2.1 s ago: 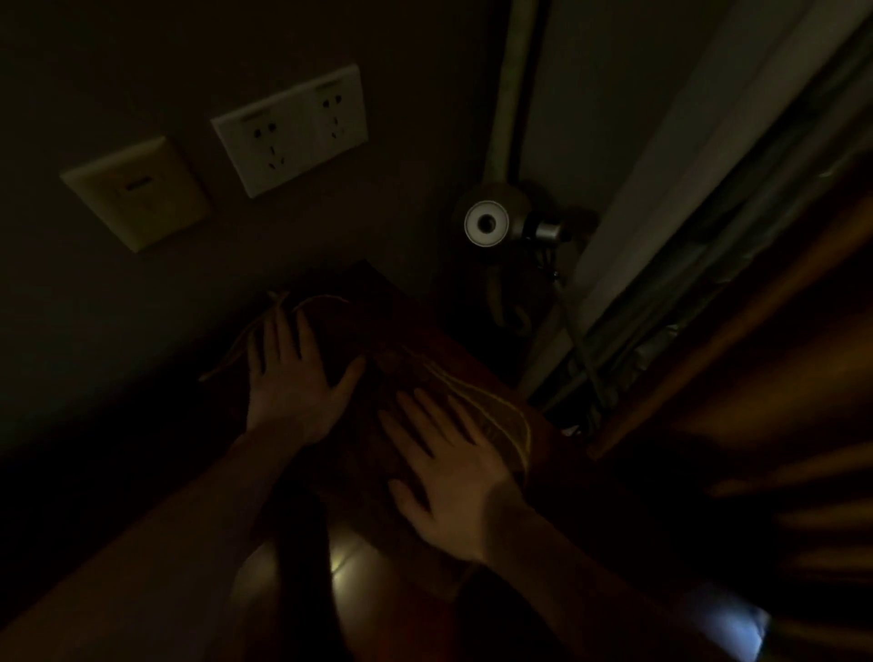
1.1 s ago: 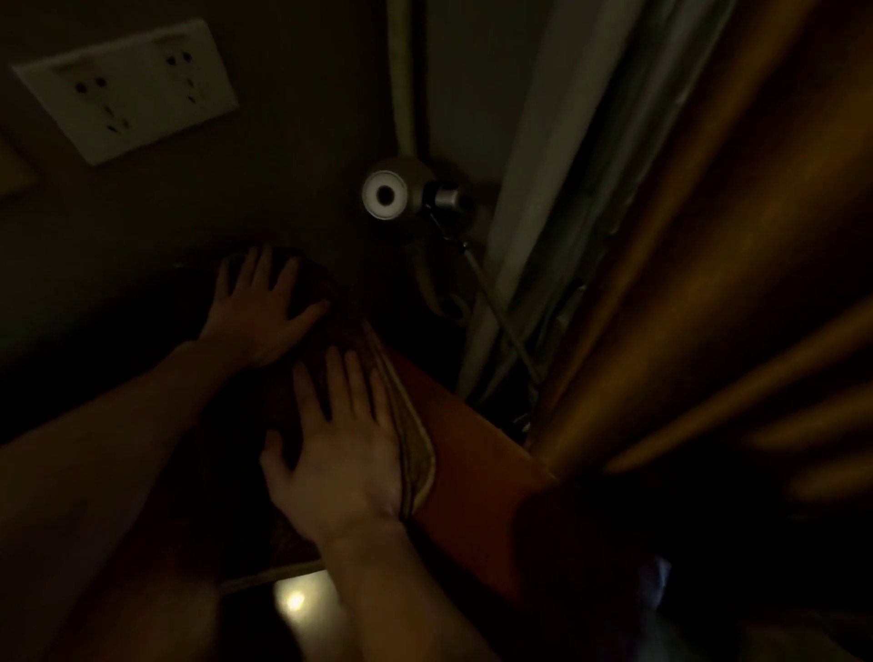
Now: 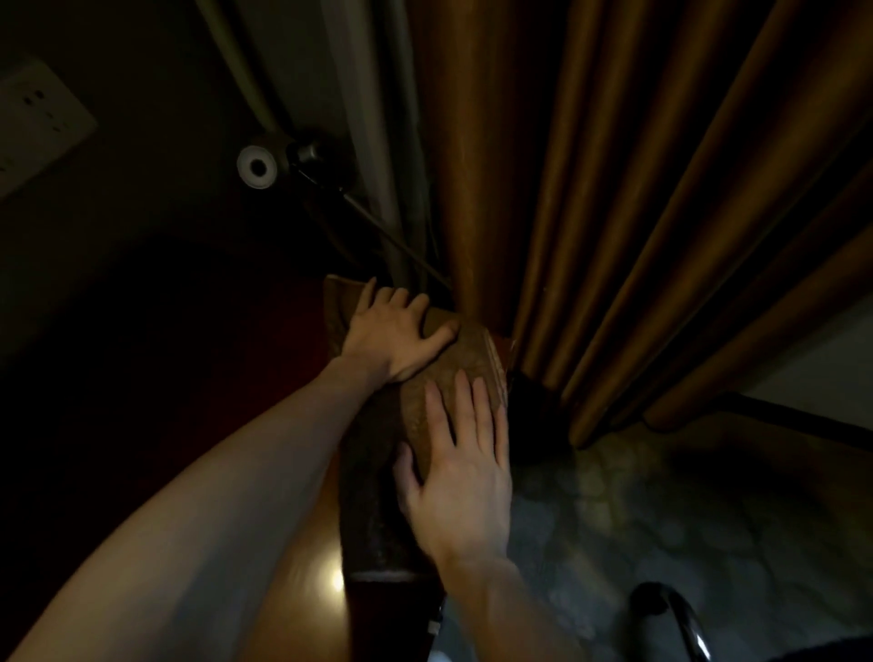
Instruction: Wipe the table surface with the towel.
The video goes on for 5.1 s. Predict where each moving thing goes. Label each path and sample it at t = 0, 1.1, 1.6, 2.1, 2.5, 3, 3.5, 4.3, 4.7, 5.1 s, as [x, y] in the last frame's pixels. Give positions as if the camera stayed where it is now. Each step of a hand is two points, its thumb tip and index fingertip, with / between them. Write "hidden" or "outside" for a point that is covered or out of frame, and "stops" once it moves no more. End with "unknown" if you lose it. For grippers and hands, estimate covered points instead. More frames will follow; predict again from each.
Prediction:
brown towel: [406, 423] [430, 480] [414, 572] outside outside outside outside hidden hidden hidden
left hand: [456, 322]/[423, 308] [519, 420]/[515, 384] [490, 495]/[491, 466] outside outside outside outside unknown
right hand: [406, 440]/[437, 382] [425, 524]/[490, 484] [408, 647]/[460, 585] outside outside outside unknown

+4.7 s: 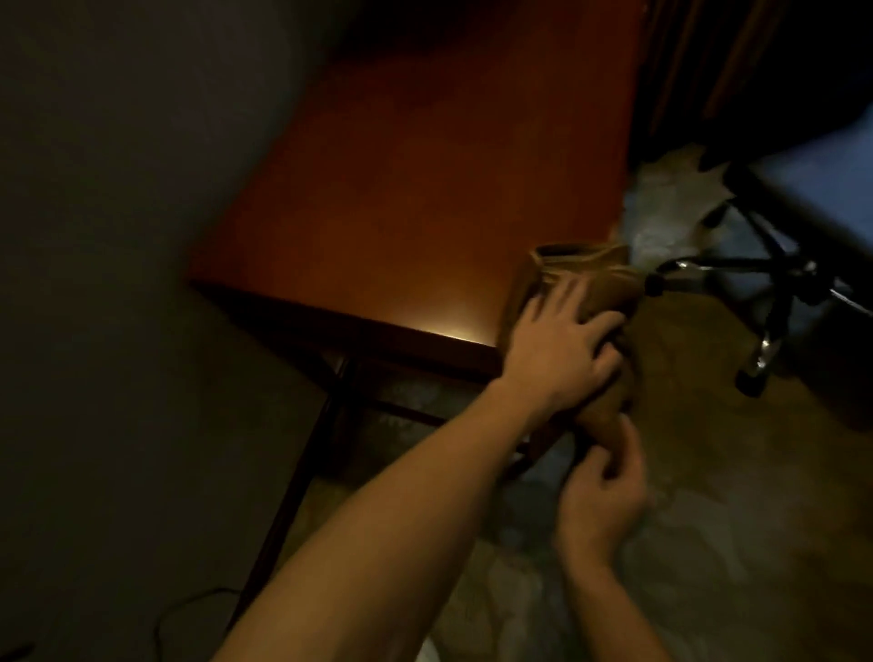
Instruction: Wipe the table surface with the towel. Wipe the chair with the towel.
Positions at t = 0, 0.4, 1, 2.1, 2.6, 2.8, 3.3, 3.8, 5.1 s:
brown towel: [587, 348] [513, 326] [408, 307] [409, 308] [705, 372] outside outside outside outside
left hand: [610, 349]/[618, 313] [505, 344]/[496, 297] [377, 334]/[376, 275] [388, 341]/[384, 282] [705, 373]/[692, 348] outside/[855, 313] outside outside outside
right hand: [595, 454]/[614, 420] [543, 417]/[561, 346] [453, 345]/[423, 294] [471, 354]/[428, 298] [807, 413]/[753, 359] outside outside outside outside

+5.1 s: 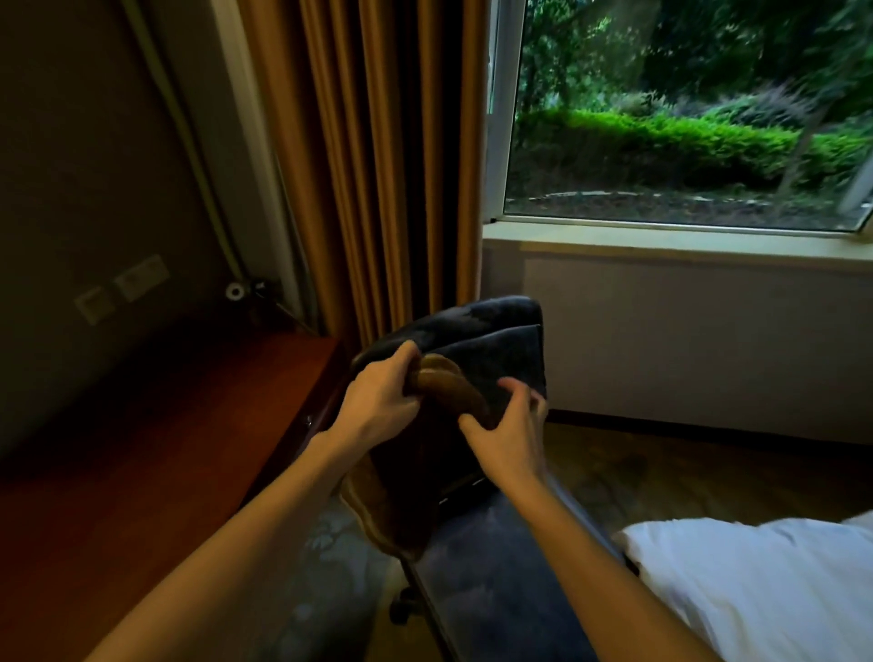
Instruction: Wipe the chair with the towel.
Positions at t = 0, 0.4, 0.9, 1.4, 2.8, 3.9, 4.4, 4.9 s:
brown towel: [416, 444] [442, 365] [448, 309] [402, 308] [540, 285] [501, 304] [462, 307] [397, 339]
left hand: [422, 392]/[424, 373] [416, 347]/[440, 328] [400, 301]/[409, 269] [396, 280]/[406, 296] [435, 304]/[442, 326] [399, 297]/[419, 318] [379, 298]/[399, 319] [359, 299]/[381, 314]
right hand: [462, 416]/[497, 382] [484, 346]/[437, 359] [433, 297]/[454, 296] [436, 268]/[452, 276] [540, 293]/[551, 271] [511, 296]/[527, 292] [443, 321]/[447, 303] [401, 335]/[404, 331]

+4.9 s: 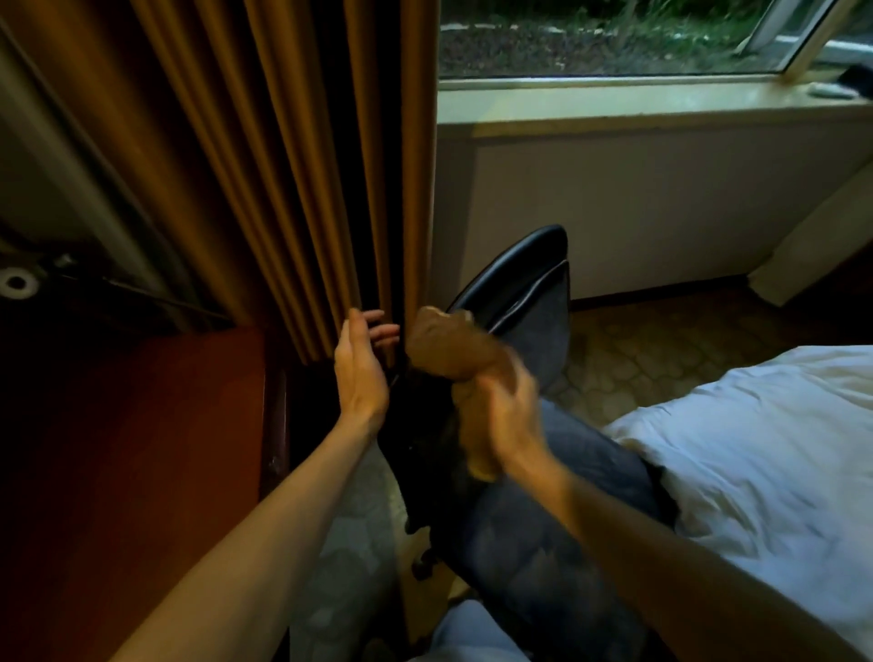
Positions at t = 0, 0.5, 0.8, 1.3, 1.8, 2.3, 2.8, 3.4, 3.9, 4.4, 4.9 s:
brown towel: [461, 375] [444, 359] [413, 432] [507, 364] [419, 418] [518, 545] hidden hidden [578, 360] [530, 367] [495, 404]
dark swivel office chair: [505, 423] [505, 423] [505, 423] [505, 423] [505, 423] [513, 445] [538, 476] [494, 437] [486, 411] [488, 405] [505, 402]
left hand: [353, 311]/[382, 316] [319, 350]/[389, 355] [315, 349]/[380, 351] [327, 353]/[398, 361] [323, 362]/[397, 367] [410, 403]/[411, 388] [404, 432]/[388, 412] [464, 290]/[458, 283] [528, 255]/[537, 238] [575, 258]/[577, 268] [585, 239]/[579, 269]
right hand: [472, 369]/[466, 355] [421, 385]/[424, 334] [400, 485]/[385, 442] [523, 354]/[527, 317] [406, 482]/[384, 420] [547, 484]/[532, 523] unknown

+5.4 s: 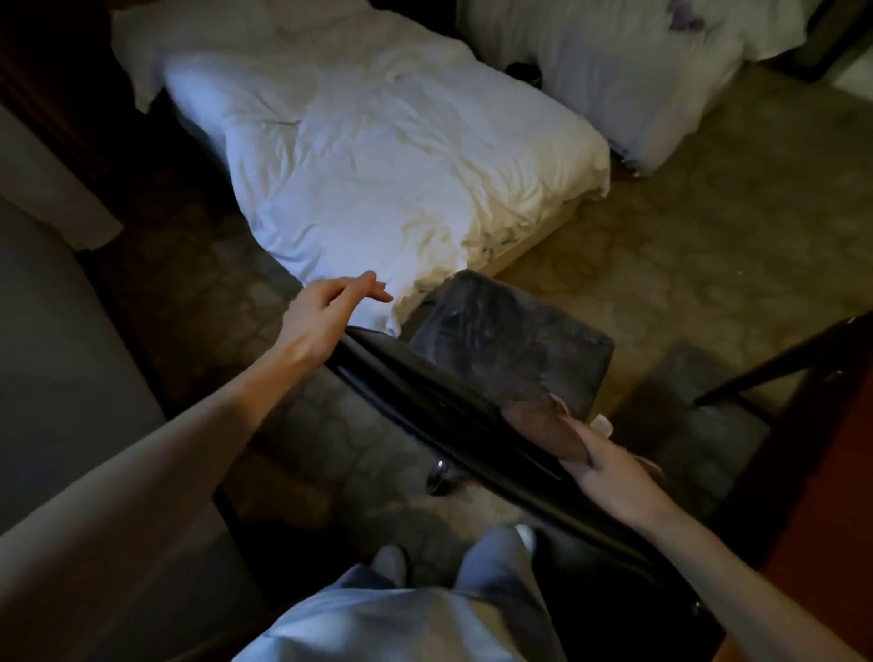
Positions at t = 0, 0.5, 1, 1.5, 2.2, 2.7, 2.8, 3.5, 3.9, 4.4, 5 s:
brown towel: [562, 434] [586, 397] [658, 305] [694, 257] [759, 260] [687, 394] [691, 369] [625, 328] [579, 305] [628, 314] [536, 228]
dark swivel office chair: [484, 403] [498, 373] [568, 323] [601, 295] [571, 284] [570, 283] [566, 284] [556, 294] [552, 292] [565, 285] [554, 306]
left hand: [368, 268]/[391, 298] [420, 187]/[431, 228] [532, 152]/[531, 188] [615, 175]/[588, 191] [600, 188]/[596, 208] [598, 178]/[620, 201] [590, 176]/[624, 196] [598, 183]/[596, 190] [589, 165]/[604, 186] [565, 117]/[577, 144] [544, 131]/[579, 149]
right hand: [555, 452]/[539, 413] [563, 423]/[568, 371] [668, 319]/[673, 286] [709, 272]/[718, 249] [757, 287]/[835, 291] [708, 389]/[769, 439] [699, 359]/[757, 400] [621, 289]/[661, 300] [580, 299]/[594, 304] [626, 264]/[672, 274] [523, 242]/[539, 214]

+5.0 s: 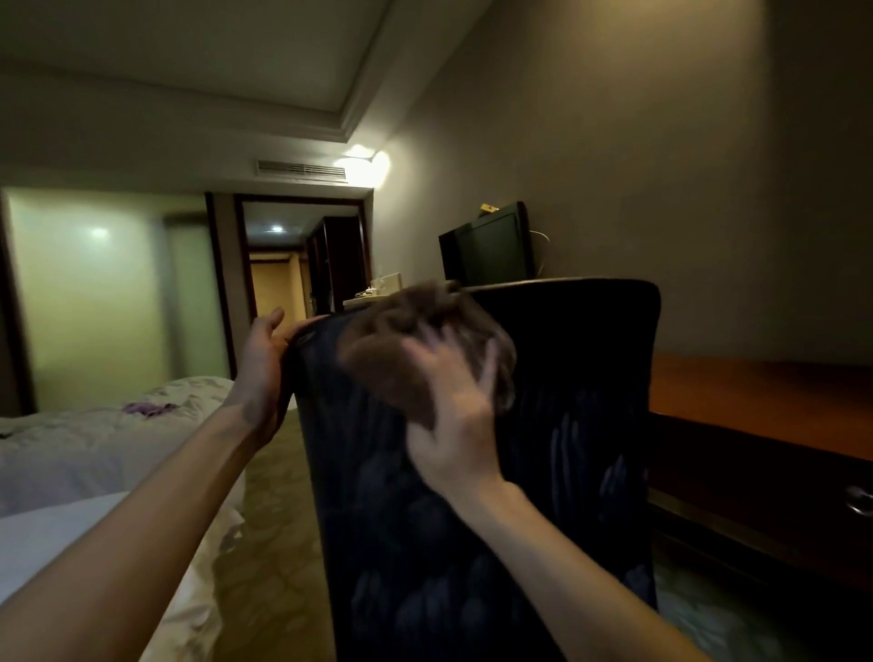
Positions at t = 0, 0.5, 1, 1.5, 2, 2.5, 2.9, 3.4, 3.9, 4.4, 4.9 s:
brown towel: [426, 352] [512, 329] [346, 406] [385, 302] [381, 481] [354, 415] [344, 397] [384, 597] [363, 472] [293, 626] [359, 542]
dark swivel office chair: [484, 485] [476, 492] [488, 483] [452, 496] stops
left hand: [280, 309]/[329, 318] [249, 331]/[324, 350] [214, 343]/[315, 365] [239, 389]/[312, 395] [205, 399]/[302, 399] [230, 431]/[310, 438] [242, 472]/[314, 479] [227, 475]/[314, 482] [244, 492]/[303, 506] [263, 555]/[285, 560] [257, 505]/[271, 526]
right hand: [419, 396]/[412, 333] [442, 320]/[468, 266] [304, 454]/[285, 416] [337, 357]/[311, 294] [359, 529]/[323, 492] [330, 476]/[285, 434] [322, 447]/[293, 399] outside/[337, 631] [389, 450]/[387, 410] [326, 562]/[312, 578] [372, 498]/[354, 500]

